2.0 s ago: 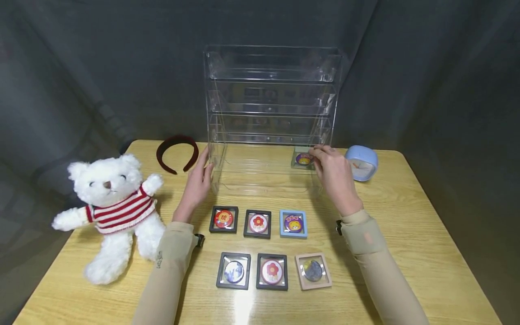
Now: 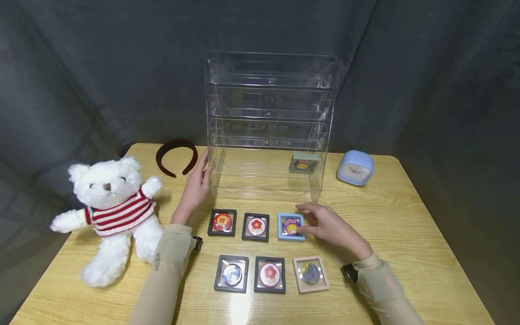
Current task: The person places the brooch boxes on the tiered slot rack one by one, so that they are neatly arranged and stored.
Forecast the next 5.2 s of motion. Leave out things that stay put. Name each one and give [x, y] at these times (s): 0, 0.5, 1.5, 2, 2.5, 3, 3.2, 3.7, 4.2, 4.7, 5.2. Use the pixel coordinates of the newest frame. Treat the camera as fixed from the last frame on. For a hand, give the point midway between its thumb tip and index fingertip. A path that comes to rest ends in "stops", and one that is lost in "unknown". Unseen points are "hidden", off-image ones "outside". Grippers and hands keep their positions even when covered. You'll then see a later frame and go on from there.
light blue brooch box with purple badge: [291, 227] [291, 227] [293, 224] [293, 225] [294, 222] [292, 218] [292, 215] [291, 206] [289, 194] [284, 183] [282, 170]
right hand: [301, 221] [297, 228] [299, 227] [300, 218] [304, 215] [304, 212] [304, 210] [303, 202] [302, 192] [298, 181] [296, 168]

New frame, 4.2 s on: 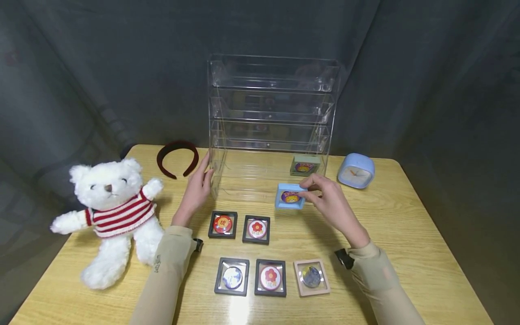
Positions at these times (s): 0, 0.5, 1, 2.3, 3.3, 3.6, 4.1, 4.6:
light blue brooch box with purple badge: [290, 197] [285, 185] [283, 172] [278, 162] stops
right hand: [304, 194] [299, 184] [297, 171] [289, 160] stops

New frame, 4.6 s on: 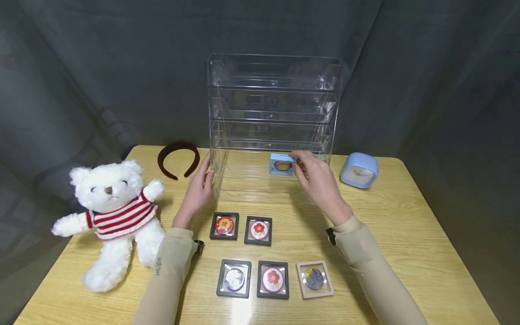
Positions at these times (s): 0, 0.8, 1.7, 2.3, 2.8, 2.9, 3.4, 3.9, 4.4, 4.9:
pale pink brooch box with blue and yellow badge: [314, 279] [314, 279] [314, 279] [314, 279] [314, 280] [312, 277] [310, 270] [311, 272] [314, 266] [312, 242]
right hand: [294, 160] [301, 184] [314, 250] [317, 272] [319, 281] [318, 280] [316, 276] [318, 273] [321, 255] [324, 236]

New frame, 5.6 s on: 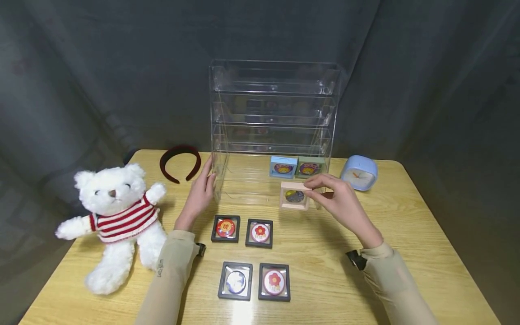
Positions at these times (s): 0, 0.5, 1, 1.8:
pale pink brooch box with blue and yellow badge: [294, 196] [282, 177] [266, 164] [253, 156]
right hand: [308, 192] [296, 173] [280, 161] [267, 153]

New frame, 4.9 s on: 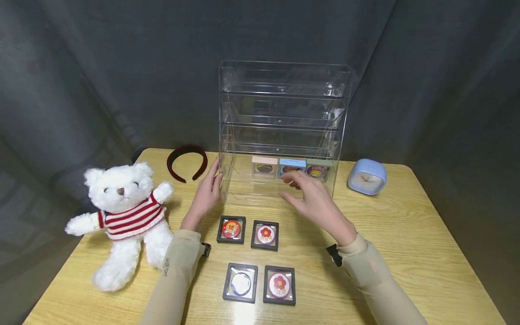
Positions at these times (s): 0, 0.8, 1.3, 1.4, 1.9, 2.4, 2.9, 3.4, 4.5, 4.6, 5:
black brooch box with red flower badge: [265, 235] [265, 235] [265, 235] [265, 235] [266, 234] [265, 234] [266, 232] [266, 232] [267, 225] [267, 223] [265, 214]
right hand: [283, 187] [277, 226] [275, 234] [275, 235] [275, 239] [274, 238] [275, 237] [275, 227] [277, 220] [277, 218] [275, 210]

